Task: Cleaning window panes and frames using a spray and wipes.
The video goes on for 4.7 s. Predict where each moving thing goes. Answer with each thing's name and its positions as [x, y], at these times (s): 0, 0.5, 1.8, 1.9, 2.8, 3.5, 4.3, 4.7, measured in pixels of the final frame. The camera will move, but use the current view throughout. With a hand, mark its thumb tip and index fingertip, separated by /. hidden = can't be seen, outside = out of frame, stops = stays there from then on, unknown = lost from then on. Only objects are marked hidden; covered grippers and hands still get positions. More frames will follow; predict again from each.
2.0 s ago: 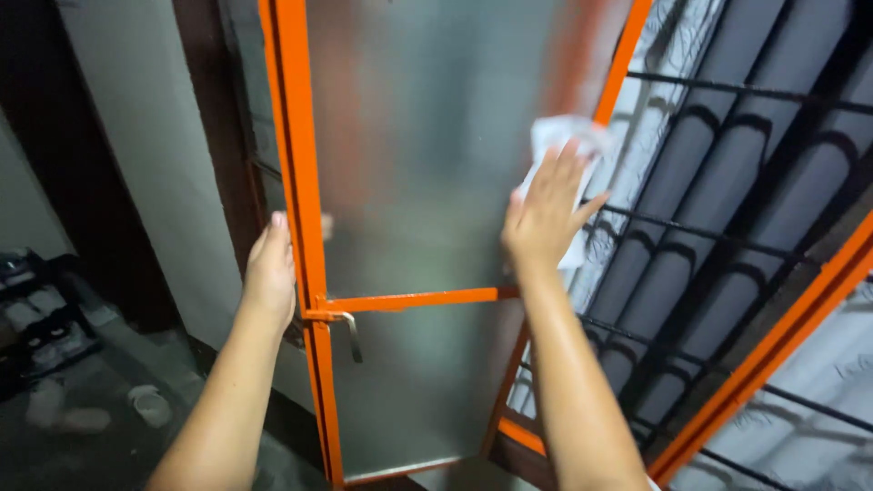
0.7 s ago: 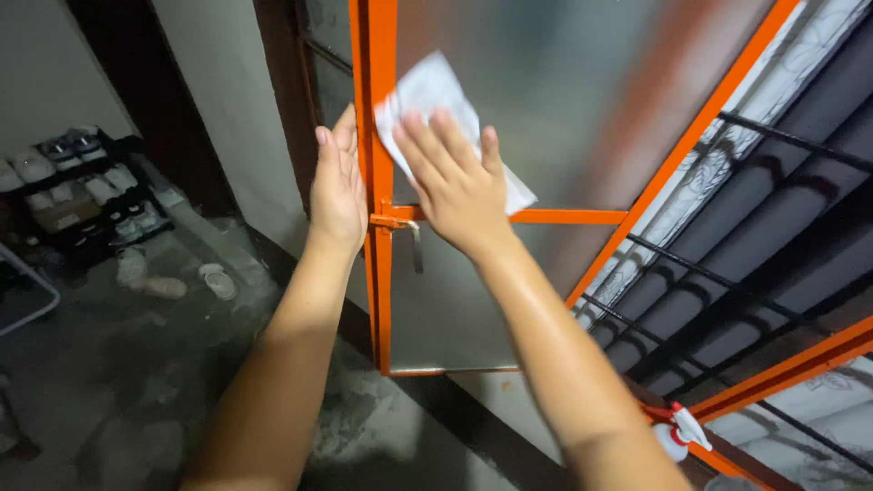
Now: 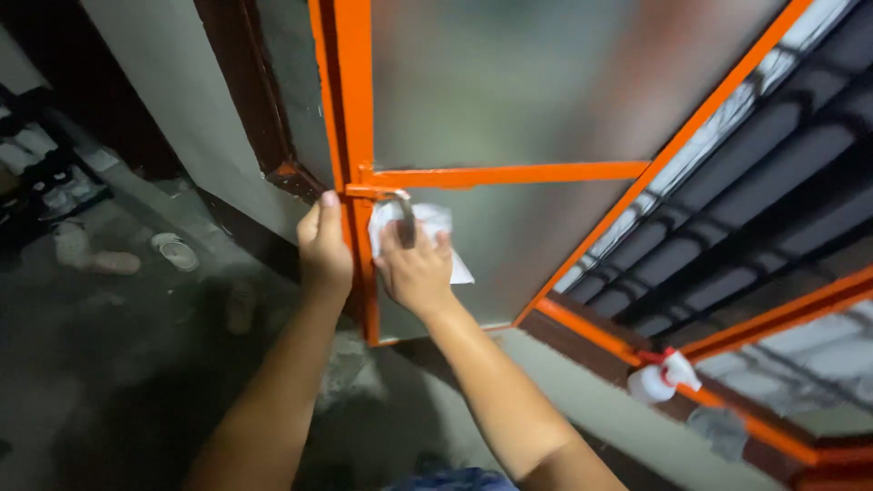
white paper wipe: [420, 235] [491, 225] [426, 270] [461, 253] [538, 297] [445, 335] [519, 307] [480, 277]
orange-framed frosted window sash: [511, 116] [528, 148] [507, 198] [507, 201] [503, 220] [512, 232] [514, 224] [536, 213]
left hand: [322, 195]/[354, 194] [365, 231]/[389, 235] [372, 249]/[387, 254] [379, 259]/[388, 249] [401, 295]/[381, 268] [413, 297]/[419, 286] [404, 296]/[406, 279] [385, 292]/[403, 280]
right hand: [398, 248]/[411, 224] [445, 238]/[498, 222] [391, 283]/[413, 257] [420, 268]/[443, 246] [550, 291]/[579, 291] [456, 329]/[467, 333] [545, 295]/[537, 274] [458, 282]/[503, 268]

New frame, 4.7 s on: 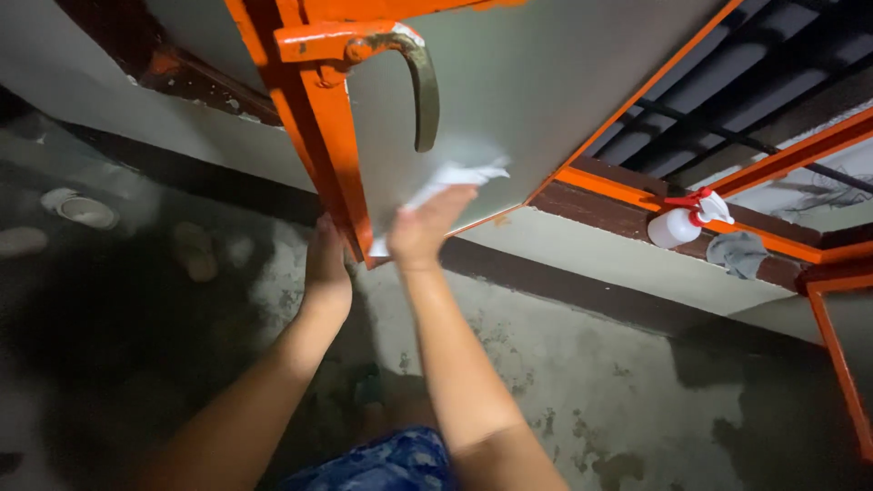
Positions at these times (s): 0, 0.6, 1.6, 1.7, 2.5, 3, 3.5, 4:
white paper wipe: [443, 188] [481, 160] [406, 101] [466, 66] [527, 146] [519, 181] [412, 246] [496, 126]
orange-framed frosted window sash: [505, 82] [497, 74] [504, 55] [507, 62] [504, 71] [500, 83] [517, 97] [523, 52]
left hand: [322, 229]/[344, 204] [282, 196]/[328, 168] [259, 184]/[304, 226] [256, 189]/[300, 227] [291, 216]/[335, 200] [308, 223]/[342, 215] [315, 215]/[351, 210] [304, 207]/[345, 204]
right hand: [416, 200]/[471, 171] [456, 175]/[505, 148] [367, 160]/[400, 95] [422, 127]/[465, 74] [525, 139]/[566, 132] [538, 173]/[561, 168] [440, 227]/[450, 222] [481, 122]/[540, 113]

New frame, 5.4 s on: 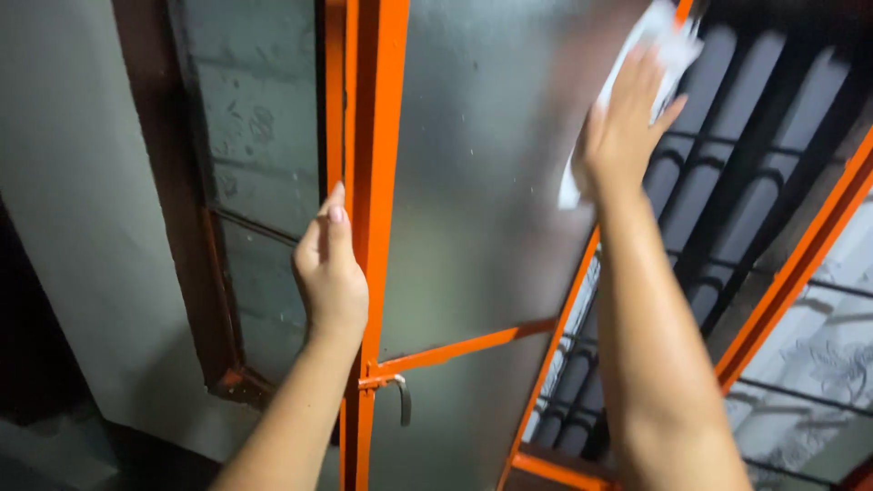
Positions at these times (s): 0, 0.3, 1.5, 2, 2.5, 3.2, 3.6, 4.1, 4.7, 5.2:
white paper wipe: [634, 82] [462, 10] outside outside outside [712, 328] [812, 297] [752, 185] [737, 135] [864, 76]
orange-framed frosted window sash: [477, 239] [502, 270] [780, 393] [699, 395] [699, 395] [649, 260] [648, 261] [655, 264] [651, 250] [657, 249]
left hand: [335, 209]/[342, 186] [349, 222]/[352, 208] [802, 361]/[790, 295] outside outside [643, 309]/[704, 315] [727, 422]/[733, 415] [825, 351]/[852, 340] [796, 356]/[835, 348] [793, 341]/[805, 339]
right hand: [587, 109]/[627, 61] outside outside outside [797, 476]/outside [675, 336]/[714, 305] [801, 323]/[829, 277] [744, 220]/[748, 181] [723, 173]/[743, 120] [764, 41]/[862, 37]

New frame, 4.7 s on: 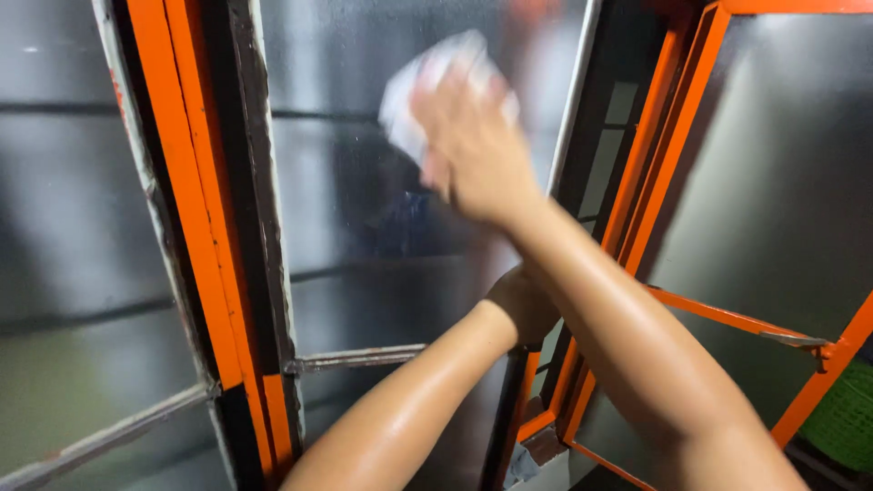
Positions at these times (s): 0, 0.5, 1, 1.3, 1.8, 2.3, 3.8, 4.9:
white paper wipe: [439, 93] [525, 12] outside outside [318, 235] hidden [452, 268] hidden
orange-framed frosted window sash: [402, 252] [408, 249] [413, 233] [417, 243] [429, 227] [422, 244] [420, 264] [411, 259]
left hand: [556, 308]/[574, 285] [553, 297]/[556, 289] [556, 306]/[556, 298] [567, 306]/[563, 298] [570, 310]/[569, 292] [582, 309]/[594, 284] [534, 398]/[530, 393] unknown
right hand: [441, 142]/[440, 72] outside [495, 3]/outside outside [340, 256]/[302, 229] [408, 121]/[389, 97] [485, 296]/[444, 272] [542, 267]/[557, 223]

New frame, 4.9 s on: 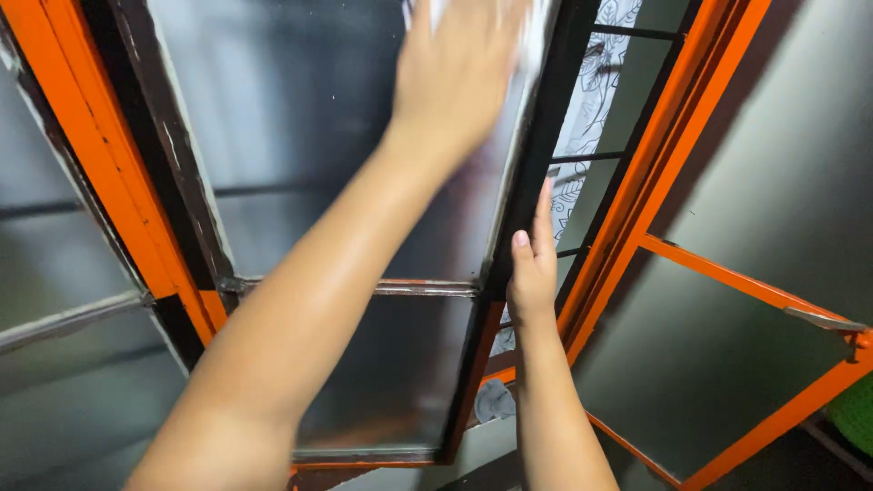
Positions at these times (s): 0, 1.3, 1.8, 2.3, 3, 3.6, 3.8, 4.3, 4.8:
white paper wipe: hidden [503, 33] outside outside outside outside outside outside [275, 42]
orange-framed frosted window sash: [368, 205] [362, 160] [366, 154] [369, 148] [370, 140] [362, 147] [369, 155] [377, 158] [372, 165]
right hand: [517, 229]/[545, 179] [539, 183]/[538, 158] [544, 183]/[536, 154] [550, 185]/[538, 154] [544, 187]/[536, 152] [537, 191]/[542, 154] [542, 189]/[543, 152] stops

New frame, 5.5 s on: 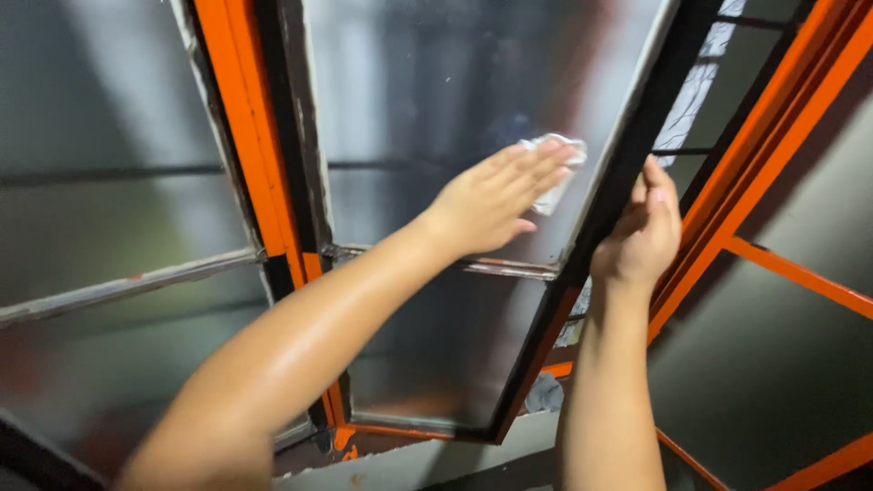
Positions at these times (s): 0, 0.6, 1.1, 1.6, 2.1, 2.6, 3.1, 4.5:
white paper wipe: [551, 169] [360, 182] [551, 254] [415, 261] [439, 173] [564, 232] [368, 213] [453, 291]
orange-framed frosted window sash: [450, 170] [452, 198] [453, 208] [456, 228] [449, 219] [449, 219] [463, 228] [464, 265]
left hand: [536, 232]/[567, 161] [399, 201]/[365, 163] [556, 286]/[559, 249] [415, 274]/[428, 261] [445, 192]/[447, 169] [549, 253]/[569, 231] [385, 230]/[367, 208] [469, 336]/[462, 289]
right hand: [661, 188]/[645, 155] [674, 202]/[640, 161] [669, 200]/[635, 164] [663, 197]/[641, 161] [653, 202]/[634, 166] [662, 207]/[644, 173] [675, 211]/[653, 172] [629, 319]/[604, 290]

